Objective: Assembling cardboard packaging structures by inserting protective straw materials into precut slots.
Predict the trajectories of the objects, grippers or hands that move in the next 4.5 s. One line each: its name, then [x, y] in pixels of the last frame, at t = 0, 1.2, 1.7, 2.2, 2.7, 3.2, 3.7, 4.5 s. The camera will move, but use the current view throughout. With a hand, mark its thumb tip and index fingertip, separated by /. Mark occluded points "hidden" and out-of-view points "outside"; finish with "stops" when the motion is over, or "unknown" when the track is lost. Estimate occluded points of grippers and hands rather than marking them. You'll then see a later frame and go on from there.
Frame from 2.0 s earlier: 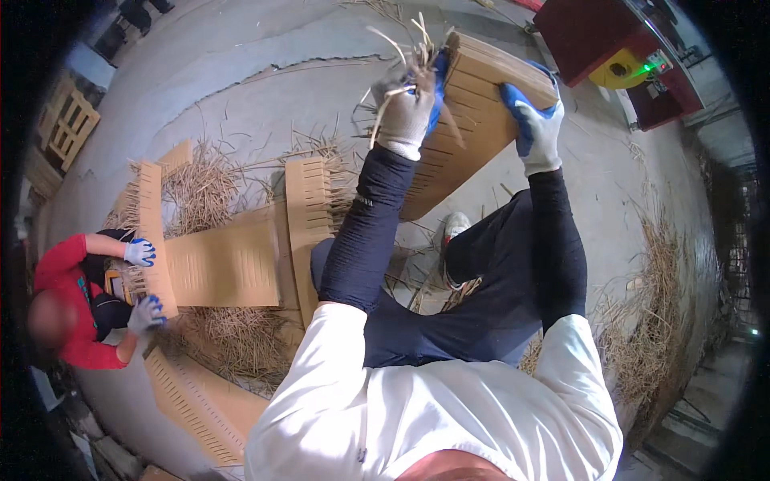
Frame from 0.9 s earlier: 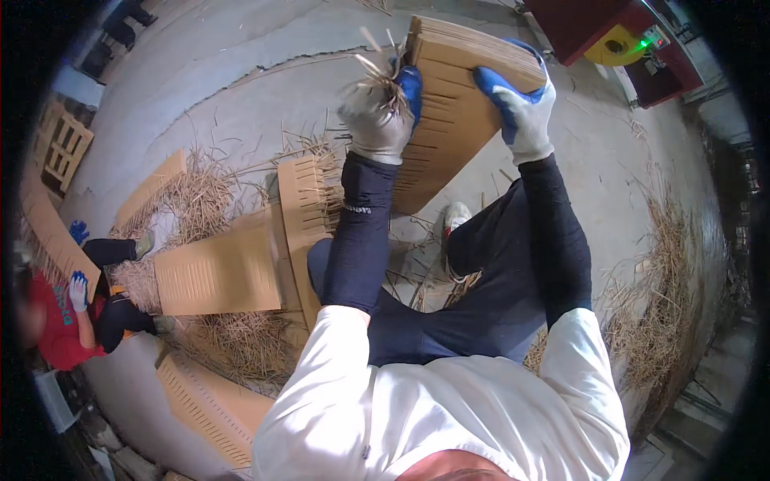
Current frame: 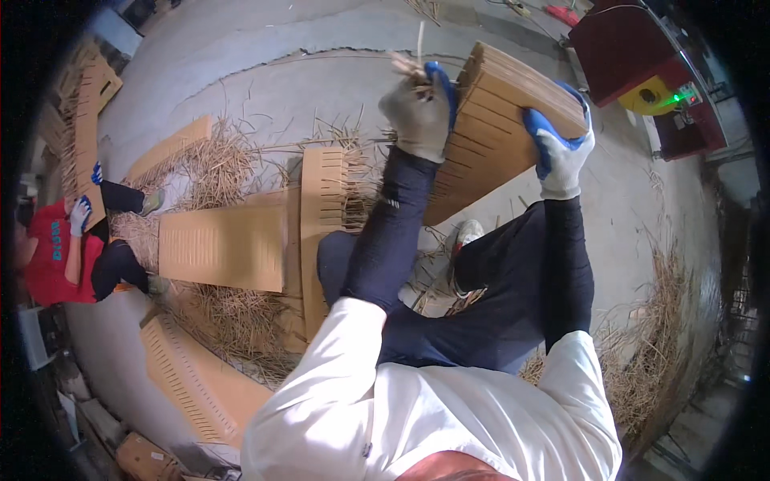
stack of slotted cardboard sheets: [487, 130] [511, 141] [518, 140] [517, 141] [518, 141] [517, 139] [523, 137] [504, 127]
left hand: [438, 64]/[437, 80] [453, 134]/[452, 119] [465, 121]/[467, 114] [396, 101]/[415, 98] [470, 137]/[470, 116] [437, 112]/[439, 104] [448, 141]/[454, 123] [433, 156]/[434, 140]
right hand: [534, 116]/[557, 86] [569, 124]/[584, 98] [570, 127]/[579, 100] [576, 125]/[583, 101] [575, 120]/[580, 97] [573, 124]/[581, 98] [576, 121]/[582, 96] [568, 117]/[575, 89]

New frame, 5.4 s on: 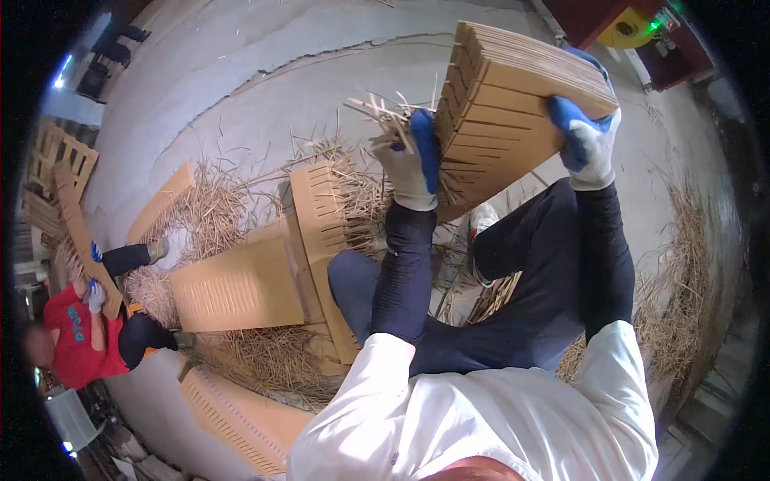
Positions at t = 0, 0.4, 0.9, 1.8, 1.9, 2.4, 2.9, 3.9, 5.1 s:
stack of slotted cardboard sheets: [505, 118] [514, 113] [518, 110] [526, 115] [524, 116] [524, 117] [534, 111] [524, 113] [530, 120]
left hand: [420, 124]/[414, 110] [372, 116]/[389, 109] [448, 136]/[445, 121] [404, 132]/[414, 122] [436, 137]/[443, 123] [408, 122]/[421, 115] [470, 141]/[455, 115] [464, 146]/[456, 134] [457, 136]/[450, 122]
right hand: [560, 105]/[570, 54] [584, 98]/[587, 58] [585, 83]/[587, 53] [591, 96]/[588, 63] [590, 95]/[589, 63] [585, 97]/[591, 63] [595, 91]/[592, 62] [589, 85]/[589, 56] [596, 94]/[593, 64]

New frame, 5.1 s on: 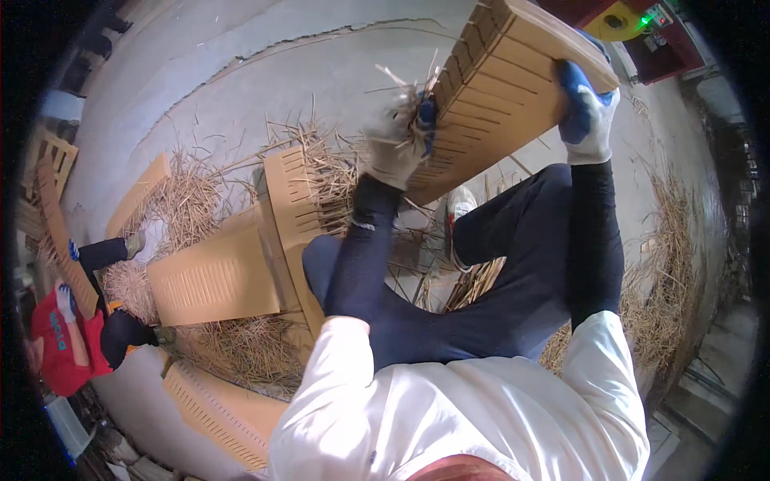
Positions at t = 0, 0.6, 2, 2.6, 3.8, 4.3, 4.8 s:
stack of slotted cardboard sheets: [503, 96] [489, 96] [501, 101] [503, 104] [515, 108] [516, 100] [519, 108]
left hand: [426, 115]/[418, 101] [342, 108]/[355, 108] [355, 113]/[367, 115] [395, 144]/[400, 136] [358, 135]/[363, 126] [460, 197]/[418, 127] [437, 150]/[423, 135]
right hand: [574, 69]/[572, 40] [570, 70]/[569, 38] [580, 76]/[580, 42] [594, 71]/[589, 47] [593, 81]/[589, 42] [594, 65]/[588, 39] [603, 68]/[595, 44]

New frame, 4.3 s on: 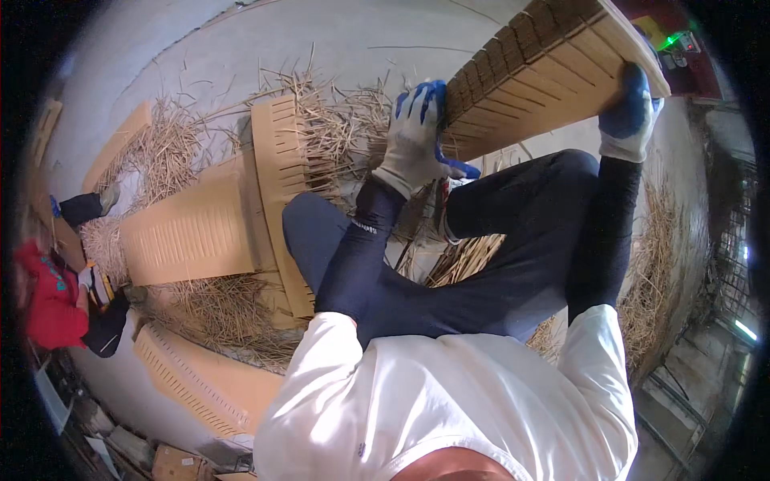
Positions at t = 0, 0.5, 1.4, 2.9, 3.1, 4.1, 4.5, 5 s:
stack of slotted cardboard sheets: [547, 79] [548, 87] [543, 84] [542, 85] [552, 82] [476, 34] [482, 46] [511, 44]
left hand: [469, 166]/[439, 85] [453, 113]/[440, 95] [385, 78]/[399, 88] [422, 129]/[391, 96] [447, 128]/[424, 86] [453, 23]/[447, 16] outside/[405, 19] outside/[407, 16]
right hand: [636, 69]/[632, 44] [644, 74]/[638, 50] [649, 71]/[643, 48] [642, 69]/[643, 51] [647, 77]/[643, 53] [502, 41]/[493, 21] [510, 42]/[511, 20] [539, 56]/[535, 33]

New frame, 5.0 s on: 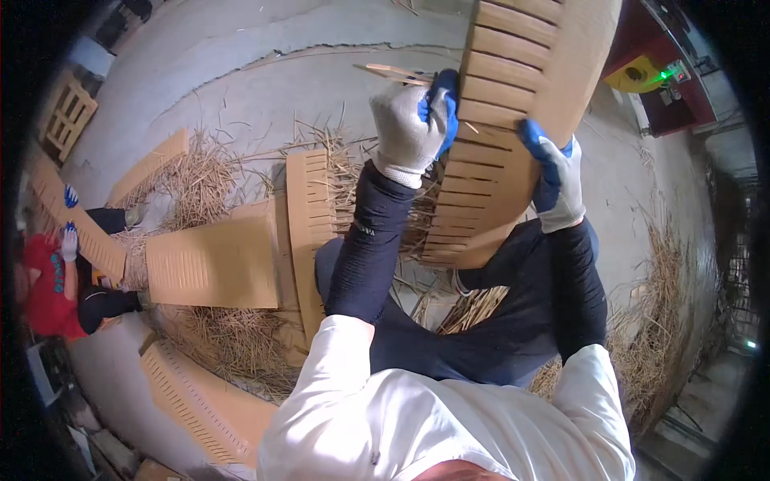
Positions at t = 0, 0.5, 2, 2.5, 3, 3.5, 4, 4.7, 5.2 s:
stack of slotted cardboard sheets: [511, 120] [556, 117] [552, 127] [545, 139] [559, 130] [555, 122] [545, 126] [546, 135] [538, 128]
left hand: [445, 80]/[433, 99] [370, 73]/[377, 70] [470, 116]/[473, 99] [488, 113]/[483, 107] [456, 97]/[466, 94] [497, 119]/[487, 112] [500, 183]/[465, 108] [482, 127]/[474, 138] [437, 116]/[437, 121]
right hand: [531, 129]/[531, 108] [581, 118]/[570, 102] [591, 114]/[579, 99] [581, 116]/[571, 100] [596, 114]/[583, 98] [593, 111]/[575, 95] [589, 102]/[577, 90] [587, 107]/[575, 94] [579, 106]/[569, 94]

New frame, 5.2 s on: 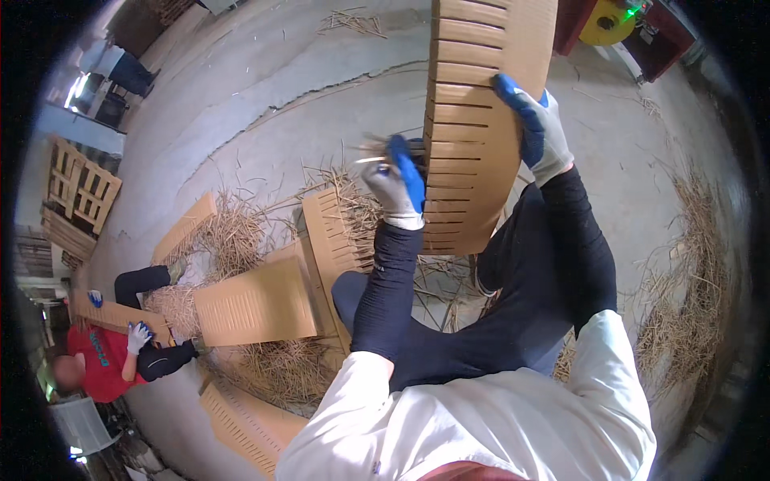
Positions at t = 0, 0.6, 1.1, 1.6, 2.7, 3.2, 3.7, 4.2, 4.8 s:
stack of slotted cardboard sheets: [479, 120] [485, 124] [487, 132] [491, 131] [490, 133] [480, 137] [481, 135] [506, 133] [490, 144]
left hand: [391, 141]/[396, 145] [420, 158]/[431, 148] [418, 146]/[421, 139] [388, 150]/[400, 136] [421, 180]/[413, 151] [422, 160]/[421, 167] [378, 143]/[388, 144] [362, 179]/[382, 184] [427, 190]/[425, 189]
right hand: [507, 83]/[501, 74] [511, 75]/[504, 68] [516, 79]/[507, 73] [527, 77]/[516, 70] [525, 74]/[511, 67] [514, 76]/[499, 67] [524, 75]/[509, 64] [545, 70]/[530, 59] [533, 73]/[518, 62]

